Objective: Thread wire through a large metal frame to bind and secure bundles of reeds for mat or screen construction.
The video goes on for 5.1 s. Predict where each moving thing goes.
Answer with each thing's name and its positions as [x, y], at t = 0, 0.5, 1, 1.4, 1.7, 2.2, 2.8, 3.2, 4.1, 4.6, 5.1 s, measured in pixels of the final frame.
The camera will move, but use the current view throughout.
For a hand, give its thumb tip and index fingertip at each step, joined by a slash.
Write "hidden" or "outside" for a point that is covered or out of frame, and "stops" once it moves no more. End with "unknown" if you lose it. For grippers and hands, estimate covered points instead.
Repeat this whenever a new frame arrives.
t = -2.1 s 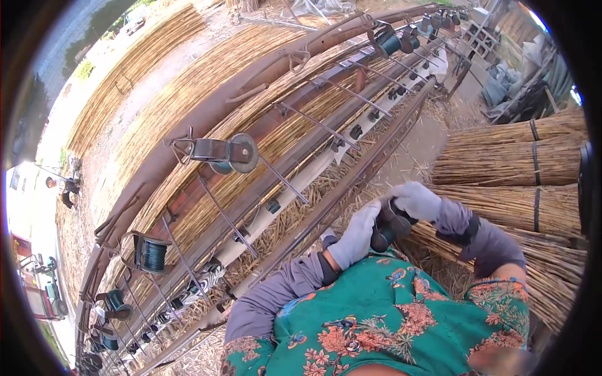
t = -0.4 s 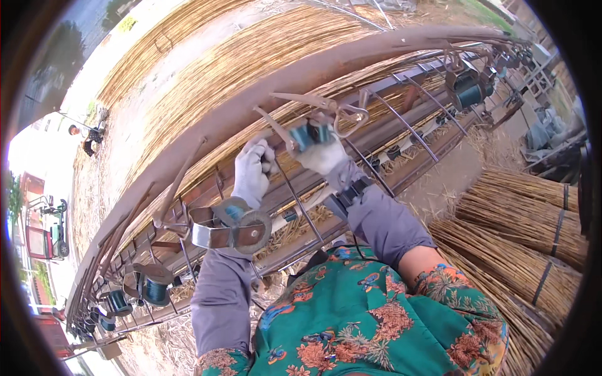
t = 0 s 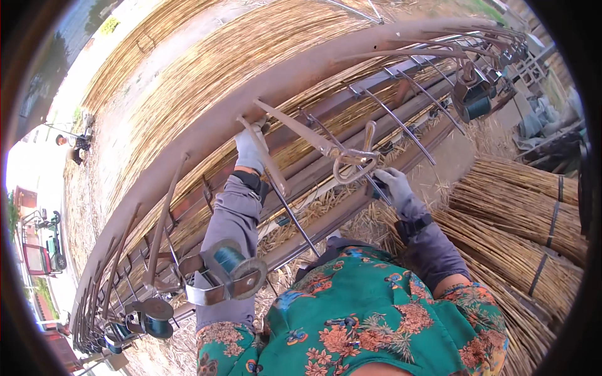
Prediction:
green wire spool in metal bracket: [378, 186] [411, 255] [345, 199] [314, 159] [385, 225] [449, 164] [363, 172] [369, 155] stops
green wire spool in metal bracket: [230, 269] [230, 269] [230, 269] [230, 269] [230, 269] [230, 269] [230, 269] [239, 274] [336, 336] [312, 354] [357, 307]
left hand: [263, 117]/[261, 110] [266, 122]/[263, 113] [322, 141]/[339, 148] [257, 148]/[265, 141] [268, 144]/[271, 137] [374, 246]/[368, 223] [258, 172]/[261, 173] [282, 240]/[284, 230] [332, 327]/[354, 325] [321, 354]/[338, 330] [296, 271]/[286, 259]
right hand: [376, 171]/[373, 175] [406, 242]/[404, 239] [345, 185]/[338, 188] [316, 138]/[296, 143] [378, 190]/[339, 211] [425, 109]/[358, 87] [366, 189]/[338, 103] [223, 260]/[205, 228] [338, 333]/[332, 327] [320, 361]/[310, 326] [357, 302]/[355, 295]

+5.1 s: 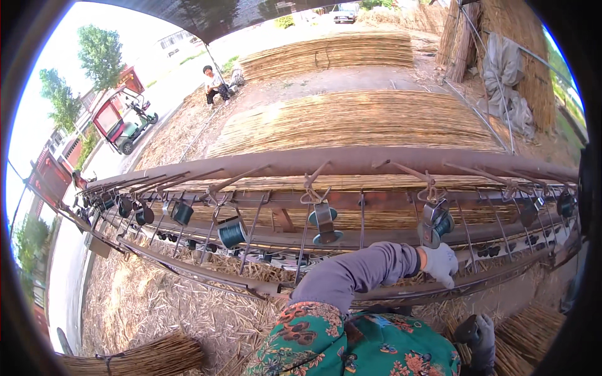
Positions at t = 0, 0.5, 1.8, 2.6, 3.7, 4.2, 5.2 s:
green wire spool in metal bracket: [468, 330] hidden [460, 324] [453, 206] [526, 234] [502, 223] [464, 226]
green wire spool in metal bracket: [436, 222] [436, 222] [436, 222] [436, 222] [436, 222] [436, 222] [398, 185]
left hand: [448, 284]/[441, 274] [461, 196]/[457, 186] [429, 184]/[428, 176] [440, 191]/[442, 185] [441, 304]/[447, 278] [378, 199]/[372, 195] [335, 260]/[342, 274]
right hand: [477, 320]/[470, 320] [460, 208]/[451, 205] [467, 313]/[464, 312] [458, 201]/[446, 196] [513, 213]/[509, 186] [497, 214]/[502, 186] [362, 171]/[379, 163]

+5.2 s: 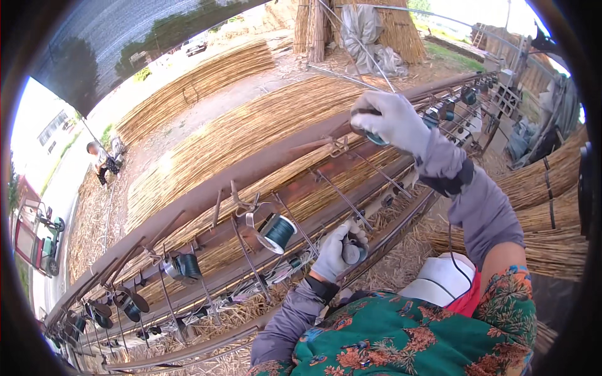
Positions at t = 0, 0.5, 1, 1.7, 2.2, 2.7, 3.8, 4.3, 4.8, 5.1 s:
green wire spool in metal bracket: [417, 135] [405, 141] [405, 141] [405, 141] [405, 141] [405, 141] [405, 141] [405, 141] hidden hidden
green wire spool in metal bracket: [370, 126] [409, 293] [416, 306] [350, 248] [330, 213] [382, 242] [319, 193] [391, 237] [392, 167] [376, 148]
small green wire bobbin: [354, 250] [391, 302] hidden hidden [315, 216] hidden [302, 195] hidden hidden hidden
left hand: [344, 221]/[356, 227] [396, 274]/[406, 272] [417, 290]/[418, 264] [325, 178]/[345, 190] [290, 194]/[293, 191] [290, 176]/[284, 169] [288, 185]/[292, 179] [297, 190]/[299, 188] [379, 255]/[384, 236] [364, 265]/[355, 250]
right hand: [356, 119]/[358, 113] [405, 284]/[397, 278] [410, 300]/[398, 287] [347, 240]/[342, 232] [312, 203]/[303, 209] [377, 229]/[378, 229] [319, 182]/[308, 185] [373, 219]/[353, 232] [370, 137]/[357, 152] [354, 116]/[352, 135]

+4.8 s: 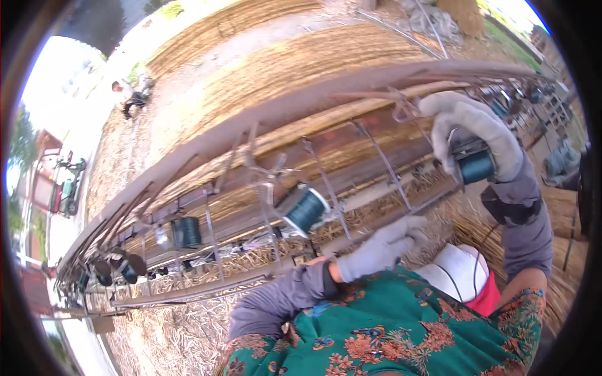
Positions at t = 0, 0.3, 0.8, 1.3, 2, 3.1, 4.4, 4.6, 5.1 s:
green wire spool in metal bracket: [472, 162] [459, 129] [436, 130] [396, 148] stops
green wire spool with pale rims in bracket: [303, 210] [303, 210] [303, 210] [298, 205] [339, 254] [369, 326] [341, 223] [353, 256] [368, 291]
left hand: [412, 247]/[423, 224] [390, 247]/[384, 225] [309, 178]/[314, 179] [332, 215]/[337, 212] [304, 249]/[317, 254] [323, 239]/[321, 217] [268, 143]/[272, 139] [288, 144]/[285, 143] [320, 228]/[314, 224]
right hand: [453, 111]/[429, 123] [438, 74]/[426, 98] [420, 143]/[395, 85] [314, 217]/[295, 148] [327, 240]/[326, 232] [359, 307]/[357, 305] [347, 207]/[343, 207] [353, 238]/[355, 236] [372, 270]/[365, 271]

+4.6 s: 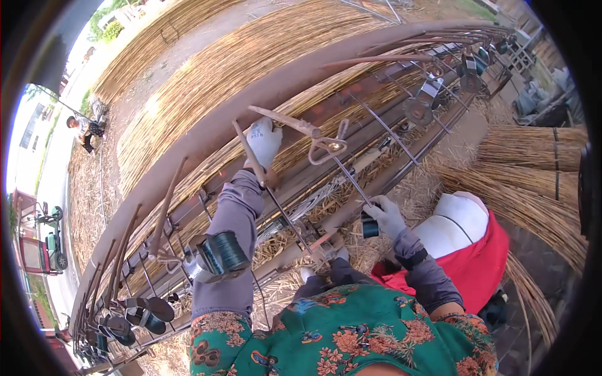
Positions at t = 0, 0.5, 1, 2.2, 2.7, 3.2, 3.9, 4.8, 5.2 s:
green wire spool with pale rims in bracket: [371, 224] [398, 252] [308, 136] [382, 154] [340, 168] [218, 261] stops
green wire spool in metal bracket: [221, 256] [221, 256] [221, 256] [221, 256] [221, 256] [187, 274] [210, 212] [293, 366] [315, 344]
left hand: [278, 126]/[273, 126] [337, 204]/[329, 202] [278, 145]/[281, 133] [310, 235]/[291, 218] [247, 242]/[252, 241] [219, 309]/[236, 311] [224, 300]/[241, 304] [276, 370]/[288, 351] [234, 297]/[232, 284]
right hand: [366, 206]/[366, 204] [396, 232]/[388, 235] [298, 150]/[285, 148] [347, 171]/[336, 124] [315, 176]/[309, 109] [145, 304]/[145, 277] [161, 247]/[165, 236] [270, 371]/[271, 348] [299, 339]/[298, 333]

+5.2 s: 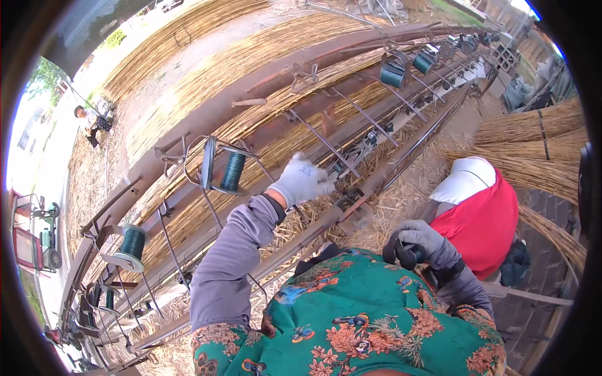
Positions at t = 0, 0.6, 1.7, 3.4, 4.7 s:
green wire spool in metal bracket: [405, 252] [284, 130] [383, 233] [271, 154] [381, 98]
small green wire bobbin: hidden [270, 131] hidden hidden [323, 210]
left hand: [334, 193]/[327, 185] [255, 125]/[263, 121] [264, 118]/[264, 114] [268, 117]/[276, 112] [356, 236]/[346, 213]
right hand: [400, 233]/[392, 235] [296, 112]/[275, 117] [377, 216]/[375, 216] [265, 161]/[271, 137] [341, 82]/[325, 71]

